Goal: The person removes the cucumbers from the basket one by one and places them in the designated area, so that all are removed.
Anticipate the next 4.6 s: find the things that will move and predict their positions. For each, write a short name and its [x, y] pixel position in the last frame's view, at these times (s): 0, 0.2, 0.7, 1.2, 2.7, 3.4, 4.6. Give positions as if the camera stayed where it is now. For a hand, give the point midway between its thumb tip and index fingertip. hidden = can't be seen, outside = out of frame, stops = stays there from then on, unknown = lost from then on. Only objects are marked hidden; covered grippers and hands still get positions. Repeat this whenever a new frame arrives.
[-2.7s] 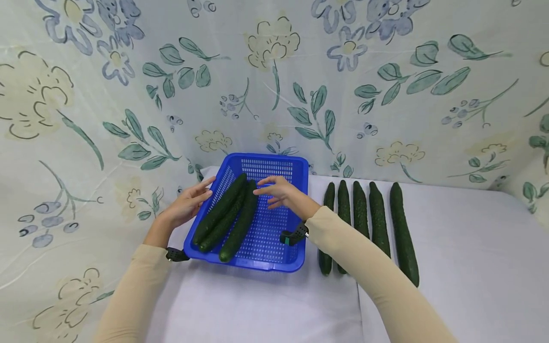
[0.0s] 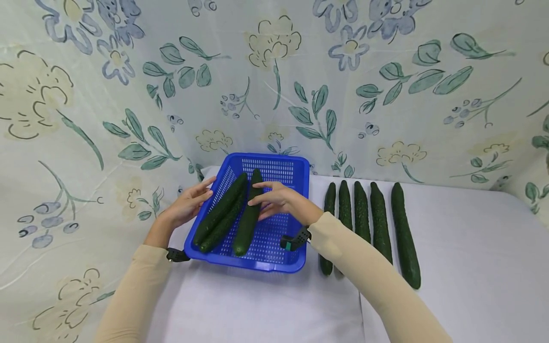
long dark green cucumber: [250, 213] [255, 212] [269, 212] [288, 211] [339, 211] [353, 212] [382, 216]
right hand: [255, 195] [259, 194] [273, 190] [291, 188] [342, 188] [355, 191] [386, 191]

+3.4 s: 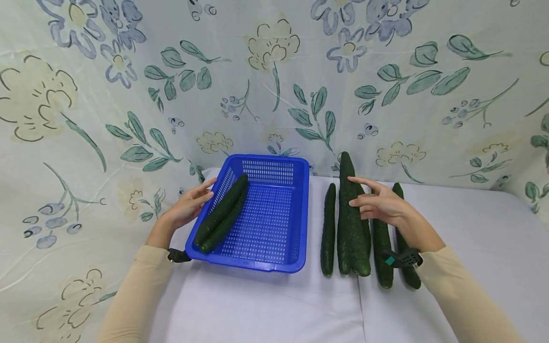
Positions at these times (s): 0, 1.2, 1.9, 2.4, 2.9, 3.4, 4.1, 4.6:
long dark green cucumber: [353, 212] [381, 216] [405, 220] [422, 223] [434, 228] [434, 233] [431, 239] [427, 240]
right hand: [354, 191] [385, 191] [409, 195] [424, 200] [436, 207] [435, 212] [428, 219] [424, 217]

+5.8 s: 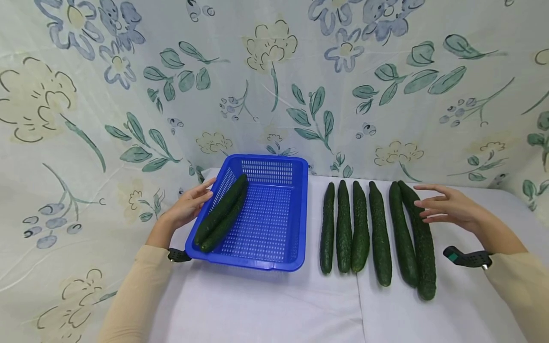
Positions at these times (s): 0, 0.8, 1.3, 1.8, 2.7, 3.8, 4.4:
right hand: [420, 196] [370, 172] [330, 169] [289, 174] [242, 184] [228, 191] [228, 194]

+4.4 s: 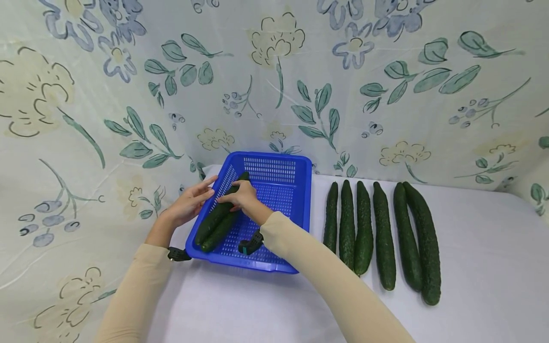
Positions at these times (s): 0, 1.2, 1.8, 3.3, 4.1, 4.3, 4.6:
curved dark green cucumber: [223, 206] [223, 205] [232, 199] [268, 197] [302, 200] [311, 200] [325, 202]
right hand: [230, 192] [234, 186] [240, 180] [273, 172] [306, 173] [315, 174] [329, 175]

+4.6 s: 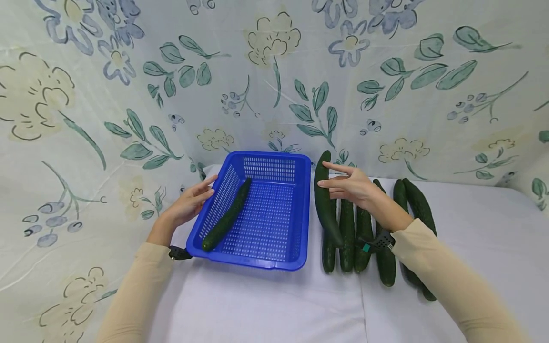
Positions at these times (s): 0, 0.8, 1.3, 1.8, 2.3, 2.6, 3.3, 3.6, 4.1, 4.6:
curved dark green cucumber: [323, 200] [358, 209] [382, 214] [410, 224] [426, 229] [439, 231] [449, 237] stops
right hand: [327, 173] [362, 181] [387, 185] [414, 192] [433, 198] [445, 200] [456, 206] [456, 210] stops

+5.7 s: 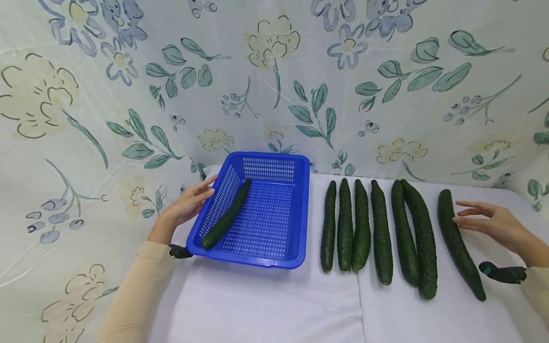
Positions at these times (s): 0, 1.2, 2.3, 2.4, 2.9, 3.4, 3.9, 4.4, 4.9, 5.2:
right hand: [458, 211] [396, 167] [298, 166] [290, 168] [261, 179] [245, 191] [240, 195] [236, 200] stops

